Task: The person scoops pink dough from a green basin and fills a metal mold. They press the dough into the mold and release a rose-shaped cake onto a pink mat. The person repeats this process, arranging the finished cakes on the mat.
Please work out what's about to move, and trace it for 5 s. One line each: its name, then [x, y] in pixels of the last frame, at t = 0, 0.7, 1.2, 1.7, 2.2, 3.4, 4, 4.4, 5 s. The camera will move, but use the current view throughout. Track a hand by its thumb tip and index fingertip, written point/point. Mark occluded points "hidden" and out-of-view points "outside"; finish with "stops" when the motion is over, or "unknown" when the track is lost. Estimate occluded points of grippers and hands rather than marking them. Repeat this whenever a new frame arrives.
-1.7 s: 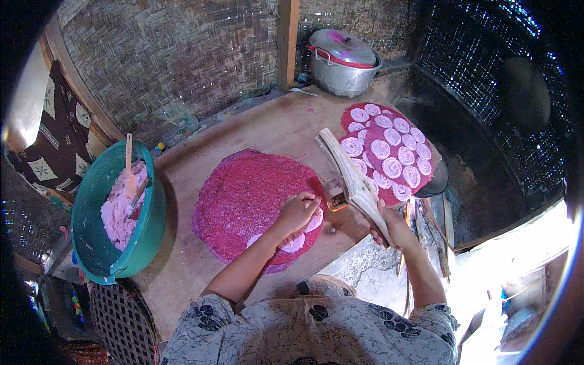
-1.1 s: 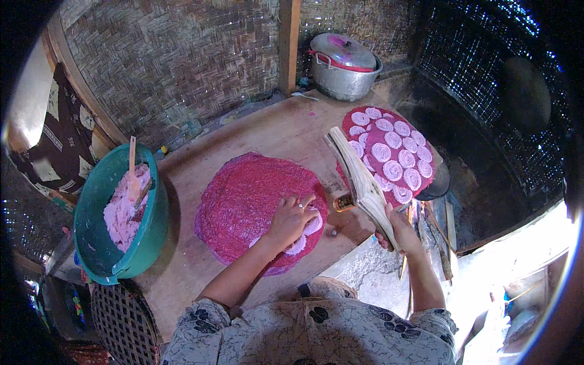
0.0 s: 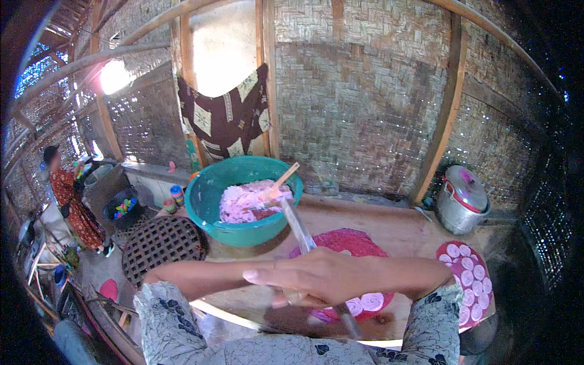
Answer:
wooden-handled mold with metal tube: [321, 269] [172, 155] [223, 155] [230, 166] [224, 155] [232, 155] [205, 135] [210, 138] [174, 127]
wooden plunger with white piston: [287, 276] [231, 153] [217, 152] [204, 151] [184, 147] [186, 161] [176, 169] [177, 166] [219, 175]
metal dough scoop: [266, 210] [266, 210] [266, 210] [273, 211] [278, 172] [243, 151] [237, 162] [235, 158] [253, 178]
left hand: [317, 284]/[321, 281] [189, 153]/[190, 143] [233, 153]/[223, 148] [231, 155]/[225, 152] [220, 144]/[218, 140] [233, 153]/[231, 146] [217, 135]/[211, 135] [220, 137]/[214, 136] [185, 137]/[186, 131]
right hand: [290, 311]/[263, 271] [282, 166]/[273, 168] [285, 192]/[282, 190] [279, 211]/[277, 210] [296, 173]/[293, 178] [261, 159]/[258, 151] [250, 175]/[246, 160] [249, 175]/[247, 164] [257, 175]/[240, 181]

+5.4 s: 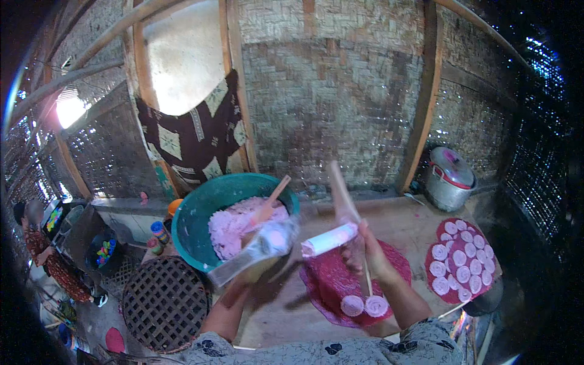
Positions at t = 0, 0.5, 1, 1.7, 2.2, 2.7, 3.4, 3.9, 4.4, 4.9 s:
wooden-handled mold with metal tube: [272, 241] [335, 275] [392, 278] [378, 273] [376, 267] [372, 263] [375, 264] [376, 256] [381, 263] [388, 253]
wooden plunger with white piston: [348, 224] [378, 243] [428, 255] [395, 252] [390, 248] [385, 246] [389, 248] [389, 241] [394, 247] [403, 238]
metal dough scoop: [262, 214] [277, 224] stops
left hand: [272, 235]/[274, 226] [353, 291]/[351, 270] [397, 304]/[404, 271] [346, 221]/[362, 218] [332, 221]/[344, 219] [327, 215]/[340, 213] [332, 212]/[346, 212] [331, 204]/[346, 204] [332, 215]/[349, 213] [343, 199]/[365, 197]
right hand: [358, 225]/[337, 241] [380, 274]/[387, 231] [444, 291]/[410, 302] [413, 260]/[398, 283] [405, 256]/[399, 273] [404, 257]/[399, 272] [407, 261]/[400, 274] [406, 253]/[399, 268] [410, 254]/[403, 271] [420, 250]/[409, 260]

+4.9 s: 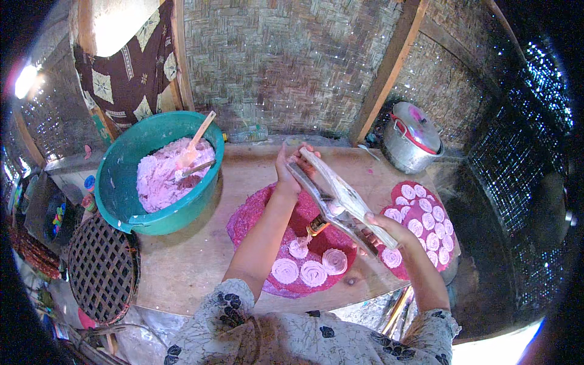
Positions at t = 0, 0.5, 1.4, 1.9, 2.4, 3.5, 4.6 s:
wooden-handled mold with metal tube: [328, 214] [376, 220] hidden hidden hidden [361, 244] [382, 252]
wooden plunger with white piston: [349, 198] [402, 213] hidden hidden hidden [385, 243] [402, 246]
left hand: [278, 142]/[305, 142] [300, 209]/[305, 205] [292, 238]/[296, 234] [298, 240]/[299, 236] [299, 238]/[302, 235] [379, 244]/[385, 215] [298, 257]/[302, 234]
right hand: [369, 216]/[355, 225] [413, 238]/[374, 233] unknown

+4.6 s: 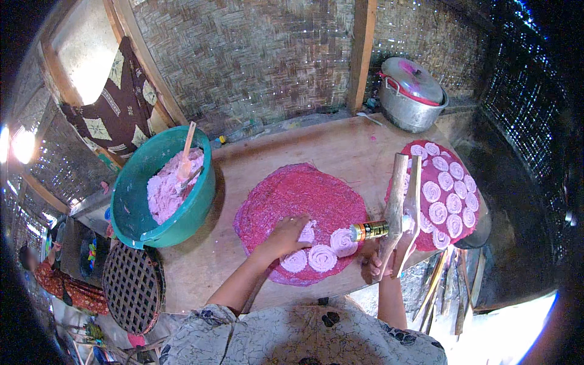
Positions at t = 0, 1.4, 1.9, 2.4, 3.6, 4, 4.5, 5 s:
wooden-handled mold with metal tube: [392, 225] [385, 223] [319, 216] [302, 218] [301, 211] [305, 223] [296, 206] [306, 229]
wooden plunger with white piston: [413, 215] [408, 213] [337, 193] [308, 198] [307, 196] [314, 209] [302, 189] [315, 212]
left hand: [308, 242]/[308, 218] [218, 172]/[202, 150] [249, 149]/[282, 143] [243, 176]/[256, 174] [237, 161]/[252, 163] [245, 172]/[256, 174] [222, 150]/[231, 154] [240, 173]/[250, 178]
right hand: [416, 238]/[380, 231] [404, 237]/[362, 238] [365, 198]/[348, 228] [326, 196]/[327, 224] [330, 197]/[336, 222] [345, 198]/[330, 231] [332, 205]/[308, 222] [324, 229]/[312, 235]

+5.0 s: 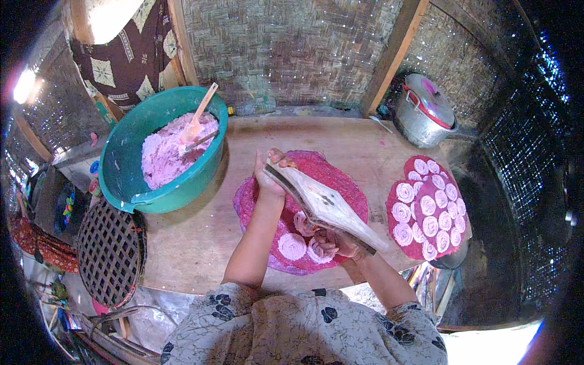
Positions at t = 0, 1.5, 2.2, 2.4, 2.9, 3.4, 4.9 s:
wooden-handled mold with metal tube: [312, 217] [340, 199] [335, 201] [344, 195] [325, 199] [339, 206] [362, 225]
wooden plunger with white piston: [325, 203] [347, 183] [343, 189] [350, 181] [333, 188] [351, 196] [376, 218]
left hand: [254, 148]/[266, 154] [279, 143]/[300, 146] [278, 146]/[293, 150] [286, 142]/[300, 149] [272, 141]/[284, 150] [307, 180]/[314, 189] [255, 228]/[253, 226]
right hand: [328, 220]/[313, 225] [366, 184]/[370, 217] [365, 193]/[372, 223] [369, 188]/[378, 215] [352, 193]/[363, 222] [370, 207]/[358, 230] [389, 242]/[362, 259]

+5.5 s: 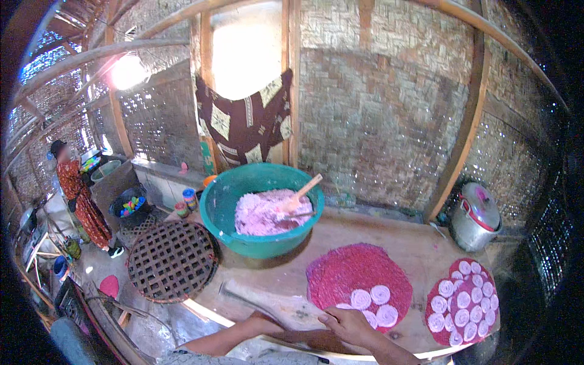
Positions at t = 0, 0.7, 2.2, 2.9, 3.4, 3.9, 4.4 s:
wooden-handled mold with metal tube: [283, 328] [270, 266] [150, 150] [239, 181] [250, 175] [236, 171] [252, 178]
wooden plunger with white piston: [292, 313] [230, 238] [185, 157] [197, 161] [201, 171] [191, 176] [199, 172]
metal dough scoop: [295, 216] [295, 216] hidden [296, 202] [276, 170] [269, 162] [268, 176]
left hand: [294, 334]/[301, 319] [274, 284]/[293, 271] [170, 153]/[163, 142] [239, 174]/[236, 168] [251, 175]/[246, 166] [238, 169]/[234, 160] [251, 178]/[245, 168]
right hand: [322, 319]/[324, 320] [236, 253]/[225, 217] [303, 211]/[303, 209] [308, 207]/[308, 206] [293, 182]/[294, 174] [302, 179]/[298, 167] [284, 187]/[278, 175]

